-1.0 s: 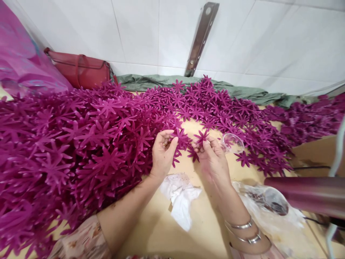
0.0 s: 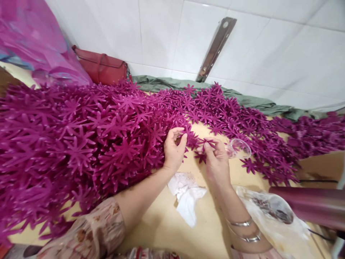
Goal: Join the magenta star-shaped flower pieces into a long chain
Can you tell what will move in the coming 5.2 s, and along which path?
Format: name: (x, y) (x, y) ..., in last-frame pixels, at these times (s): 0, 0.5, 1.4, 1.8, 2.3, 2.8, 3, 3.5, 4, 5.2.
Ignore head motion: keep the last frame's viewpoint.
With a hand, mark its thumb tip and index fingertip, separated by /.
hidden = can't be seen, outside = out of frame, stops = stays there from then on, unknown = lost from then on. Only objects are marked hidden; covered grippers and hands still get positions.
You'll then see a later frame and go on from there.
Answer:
magenta star-shaped flower piece: (208, 145) (202, 147) hidden hidden hidden hidden hidden hidden hidden hidden
magenta star-shaped flower piece: hidden hidden hidden hidden hidden hidden (181, 138) (189, 142) (183, 140) (194, 147)
left hand: (186, 134)/(183, 130) (185, 134)/(183, 130) (196, 140)/(197, 140) (183, 134)/(182, 142) (172, 137)/(170, 134) (167, 136)/(172, 127) (179, 144)/(185, 137) (187, 148)/(184, 134) (182, 145)/(178, 131) (190, 154)/(186, 143)
right hand: (205, 143)/(206, 142) (200, 146)/(204, 149) (201, 144)/(207, 151) (212, 142)/(211, 151) (208, 144)/(207, 135) (200, 155)/(200, 148) (195, 151)/(193, 143) (209, 151)/(203, 143) (204, 148)/(203, 149) (195, 151)/(194, 150)

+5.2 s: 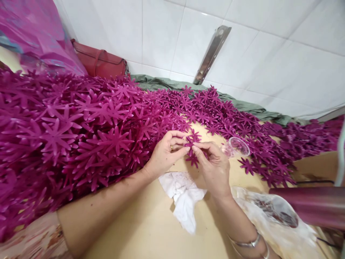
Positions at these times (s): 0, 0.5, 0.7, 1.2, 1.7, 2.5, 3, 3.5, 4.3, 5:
magenta star-shaped flower piece: (192, 142) (192, 145) (185, 141) (192, 143) (191, 143) (181, 139) hidden hidden hidden hidden
magenta star-shaped flower piece: hidden hidden hidden hidden hidden (204, 144) (196, 144) (190, 144) (194, 145) (195, 144)
left hand: (189, 149)/(185, 138) (187, 146)/(185, 144) (181, 140)/(179, 140) (190, 148)/(186, 145) (189, 146)/(185, 146) (178, 136)/(175, 134) (189, 146)/(189, 142) (185, 144)/(183, 146) (189, 146)/(189, 142) (173, 136)/(172, 137)
right hand: (194, 147)/(193, 146) (199, 144)/(199, 149) (208, 142)/(208, 140) (192, 147)/(192, 145) (191, 147)/(193, 147) (218, 137)/(204, 140) (195, 145)/(197, 145) (193, 145)/(196, 155) (192, 145)/(192, 151) (202, 140)/(203, 149)

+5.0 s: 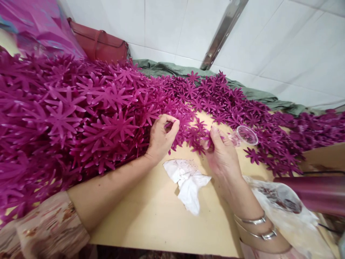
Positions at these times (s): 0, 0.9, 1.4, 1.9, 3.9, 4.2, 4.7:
magenta star-shaped flower piece: hidden (198, 130) (198, 131) (187, 129) (198, 131) stops
left hand: (178, 123)/(177, 124) (193, 132)/(193, 127) (192, 131)/(191, 135) (180, 122)/(179, 126) (196, 136)/(197, 135) (190, 132)/(190, 129) (195, 136)/(195, 133)
right hand: (209, 127)/(209, 136) (195, 134)/(197, 140) (192, 137)/(199, 141) (206, 130)/(209, 130) (201, 134)/(196, 141) (198, 134)/(204, 126) (195, 136)/(206, 130)

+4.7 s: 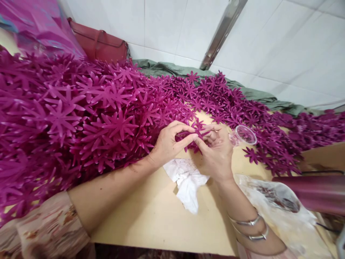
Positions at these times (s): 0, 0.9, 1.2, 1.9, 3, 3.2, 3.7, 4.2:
left hand: (194, 136)/(194, 133) (191, 133)/(192, 134) (193, 134)/(192, 136) (192, 129)/(187, 133) (188, 126)/(188, 129) (186, 126)/(187, 127) (182, 126)/(188, 124) (189, 131)/(189, 131)
right hand: (194, 136)/(206, 129) (194, 135)/(196, 135) (193, 136)/(194, 138) (195, 135)/(196, 130) (197, 134)/(200, 125) (193, 135)/(196, 133) (199, 133)/(203, 139) (196, 134)/(198, 139)

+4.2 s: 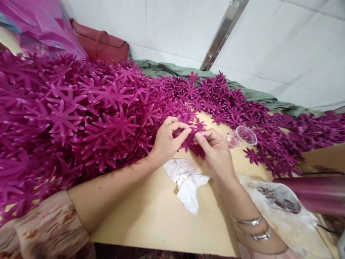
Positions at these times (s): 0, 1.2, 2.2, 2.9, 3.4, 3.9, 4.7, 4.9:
right hand: (196, 134)/(199, 140) (202, 133)/(206, 122) (196, 133)/(198, 130) (198, 133)/(196, 132) (198, 133)/(196, 135) (200, 132)/(201, 136) (199, 133)/(205, 137) (195, 135)/(199, 132)

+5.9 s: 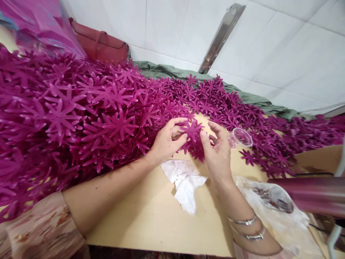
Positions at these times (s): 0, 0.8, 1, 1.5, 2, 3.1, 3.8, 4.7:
magenta star-shaped flower piece: (192, 130) (197, 133) (197, 134) (206, 137) (194, 134) (204, 134) (194, 135) (203, 136)
left hand: (187, 136)/(187, 121) (195, 143)/(195, 135) (196, 143)/(195, 137) (188, 135)/(183, 119) (190, 135)/(189, 134) (183, 124)/(182, 128) (192, 136)/(191, 126) (187, 129)/(186, 129)
right hand: (203, 132)/(206, 125) (200, 134)/(198, 143) (198, 135)/(199, 146) (215, 128)/(210, 137) (197, 134)/(197, 139) (208, 130)/(211, 134) (192, 136)/(195, 142) (206, 132)/(211, 141)

